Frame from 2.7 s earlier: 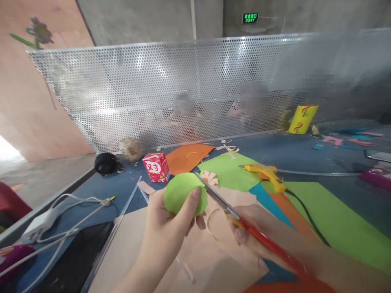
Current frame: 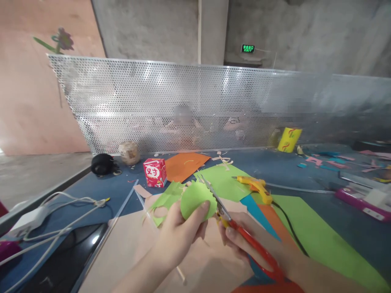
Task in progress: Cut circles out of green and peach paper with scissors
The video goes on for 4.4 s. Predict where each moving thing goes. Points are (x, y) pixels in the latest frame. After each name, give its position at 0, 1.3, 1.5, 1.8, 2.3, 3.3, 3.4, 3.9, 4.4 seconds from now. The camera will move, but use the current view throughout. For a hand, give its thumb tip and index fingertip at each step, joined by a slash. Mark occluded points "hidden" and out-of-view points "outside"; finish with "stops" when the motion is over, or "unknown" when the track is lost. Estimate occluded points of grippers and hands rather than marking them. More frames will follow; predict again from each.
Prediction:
green paper circle: (198, 200) (179, 187) (185, 180) (185, 171) (191, 176) (190, 176) (190, 177) (190, 177) (192, 183)
left hand: (208, 200)/(200, 228) (186, 197)/(184, 203) (191, 187)/(187, 206) (190, 180)/(188, 177) (193, 183)/(193, 180) (192, 185)/(196, 178) (191, 185)/(195, 178) (194, 188)/(193, 191) (204, 191)/(202, 201)
right hand: (221, 225)/(222, 240) (225, 235)/(236, 246) (224, 234)/(235, 246) (223, 230)/(236, 245) (224, 228)/(234, 243) (225, 232)/(237, 245) (225, 233)/(236, 244) (224, 228)/(232, 241) (223, 222)/(235, 239)

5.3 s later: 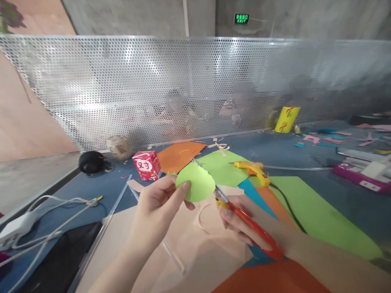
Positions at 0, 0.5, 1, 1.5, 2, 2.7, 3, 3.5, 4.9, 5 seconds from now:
green paper circle: (195, 182) (186, 179) (169, 178) (167, 179) (168, 181) (169, 180) (170, 180) (178, 180) (170, 178) (166, 177)
red and yellow scissors: (227, 204) (227, 204) (224, 210) (225, 214) (226, 215) (226, 214) (224, 212) (225, 206) (226, 211) (225, 213)
left hand: (191, 182)/(192, 197) (180, 173)/(179, 186) (169, 165)/(165, 165) (168, 168)/(164, 166) (168, 168)/(166, 168) (169, 169)/(166, 168) (169, 170)/(166, 171) (175, 170)/(174, 175) (168, 165)/(162, 167) (165, 164)/(159, 164)
right hand: (214, 209)/(230, 221) (213, 210)/(231, 223) (207, 224)/(229, 230) (211, 230)/(233, 231) (210, 231)/(232, 233) (208, 230)/(232, 232) (207, 225)/(232, 230) (212, 209)/(229, 224) (207, 225)/(232, 230) (207, 229)/(232, 232)

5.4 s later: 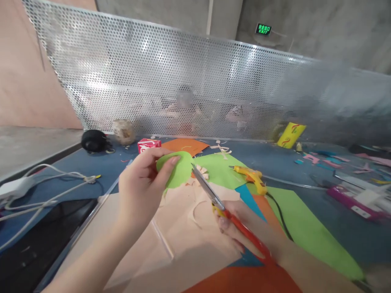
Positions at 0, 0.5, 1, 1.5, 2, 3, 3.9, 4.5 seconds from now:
green paper circle: (175, 168) (188, 177) (195, 185) (192, 189) (195, 194) (206, 195) (183, 183) (177, 184)
left hand: (175, 159)/(173, 160) (196, 170)/(188, 176) (200, 169)/(195, 184) (193, 169)/(192, 192) (193, 177)/(184, 201) (201, 182)/(196, 209) (184, 165)/(183, 163) (183, 164)/(190, 160)
right hand: (213, 216)/(226, 227) (218, 209)/(223, 224) (217, 214)/(225, 226) (215, 217)/(223, 226) (213, 220)/(223, 227) (212, 218)/(222, 229) (211, 217)/(227, 226) (211, 223)/(228, 229)

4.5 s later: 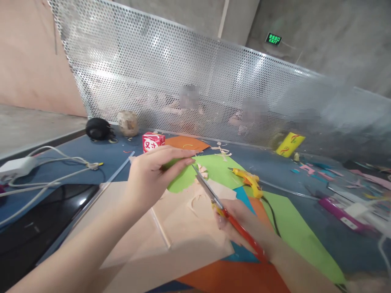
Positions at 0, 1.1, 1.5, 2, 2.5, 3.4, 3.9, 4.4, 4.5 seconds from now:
green paper circle: (181, 177) (195, 175) (200, 177) (191, 176) (187, 153) (190, 157) (191, 158) (192, 165) (194, 168)
red and yellow scissors: (223, 209) (222, 201) (223, 200) (223, 202) (222, 202) (224, 204) (226, 202) stops
left hand: (188, 159)/(195, 155) (194, 160)/(192, 163) (196, 162)/(190, 166) (196, 160)/(189, 156) (189, 151)/(184, 154) (192, 157)/(183, 160) (194, 159)/(185, 163) (198, 163)/(193, 168) (200, 166)/(195, 172)
right hand: (209, 218)/(223, 225) (208, 201)/(223, 214) (208, 202)/(222, 214) (207, 204)/(223, 217) (206, 206)/(222, 216) (213, 206)/(222, 218) (215, 201)/(222, 216) stops

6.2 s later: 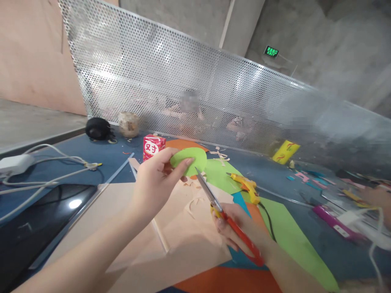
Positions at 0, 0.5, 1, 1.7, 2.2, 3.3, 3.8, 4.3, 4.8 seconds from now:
green paper circle: (189, 160) (190, 162) (190, 162) (191, 162) (202, 179) (192, 186) (180, 154) (178, 161) (183, 165)
red and yellow scissors: (221, 212) (221, 212) (221, 211) (223, 209) (224, 208) (223, 209) (221, 189) (229, 178) (220, 179)
left hand: (190, 160)/(186, 167) (191, 160)/(186, 167) (191, 160)/(187, 167) (193, 163)/(190, 170) (208, 178)/(205, 187) (196, 185)/(198, 196) (181, 159)/(179, 156) (177, 154)/(179, 155) (181, 162)/(181, 159)
right hand: (209, 218)/(223, 228) (211, 218)/(223, 228) (209, 217)/(223, 228) (212, 211)/(223, 224) (212, 207)/(219, 221) (216, 215)/(220, 227) (209, 193)/(219, 203) (218, 178)/(216, 179) (217, 181)/(218, 177)

